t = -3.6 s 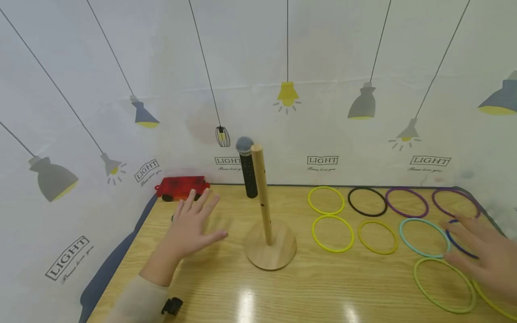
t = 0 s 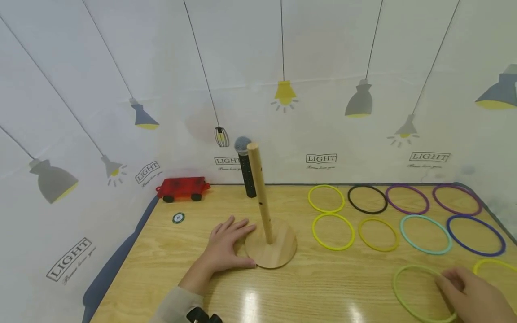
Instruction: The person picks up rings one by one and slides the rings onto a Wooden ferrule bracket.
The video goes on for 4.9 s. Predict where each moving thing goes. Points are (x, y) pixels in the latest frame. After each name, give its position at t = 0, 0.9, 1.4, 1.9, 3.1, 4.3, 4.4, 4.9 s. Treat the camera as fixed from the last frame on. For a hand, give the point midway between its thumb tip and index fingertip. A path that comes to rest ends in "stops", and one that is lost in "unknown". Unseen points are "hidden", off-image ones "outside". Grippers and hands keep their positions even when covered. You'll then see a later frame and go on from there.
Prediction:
light green plastic ring: (425, 293) (386, 275) (352, 255) (332, 237) (290, 163) (269, 183) (269, 190) (269, 216)
right hand: (430, 274) (388, 247) (357, 230) (336, 213) (300, 141) (278, 163) (277, 168) (274, 195)

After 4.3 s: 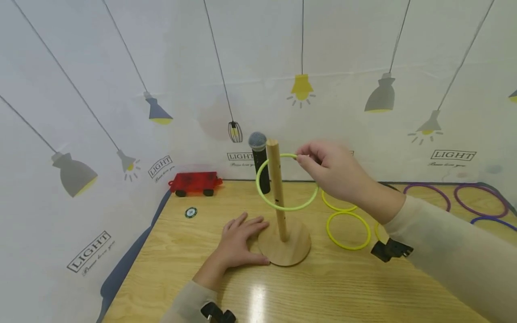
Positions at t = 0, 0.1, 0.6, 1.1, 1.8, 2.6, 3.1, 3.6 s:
light green plastic ring: (287, 182) (286, 189) (285, 215) (284, 237) stops
right hand: (296, 161) (294, 167) (290, 193) (290, 215) (296, 221) (298, 223) (306, 231) (327, 246)

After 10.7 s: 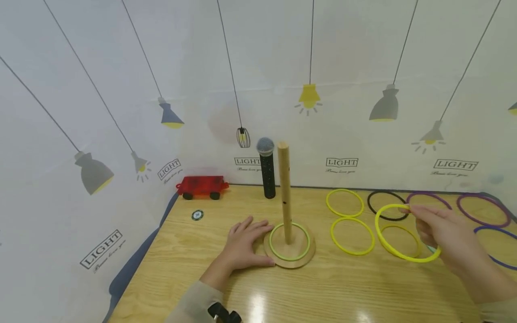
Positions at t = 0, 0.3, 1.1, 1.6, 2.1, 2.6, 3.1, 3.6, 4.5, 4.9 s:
yellow plastic ring: (408, 233) (388, 214) (338, 175) (319, 162) (305, 160) (301, 164) (294, 186) (292, 207) (290, 238) (289, 238)
right hand: (399, 206) (377, 187) (330, 150) (313, 138) (301, 138) (298, 146) (292, 164) (292, 186) (291, 215) (291, 216)

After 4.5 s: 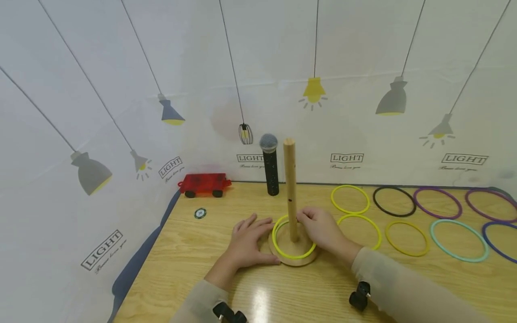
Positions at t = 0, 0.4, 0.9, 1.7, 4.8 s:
right hand: (295, 213) (295, 214) (295, 215) (311, 221) unknown

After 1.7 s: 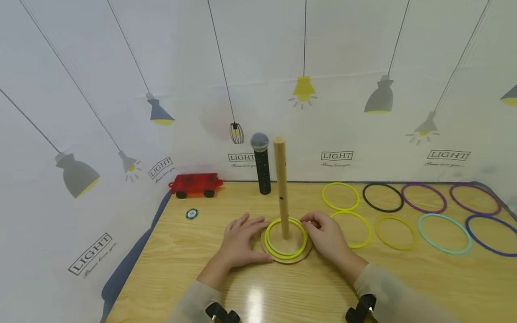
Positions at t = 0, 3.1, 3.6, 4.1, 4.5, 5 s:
dark blue plastic ring: hidden hidden hidden (493, 230) (438, 225) (385, 222)

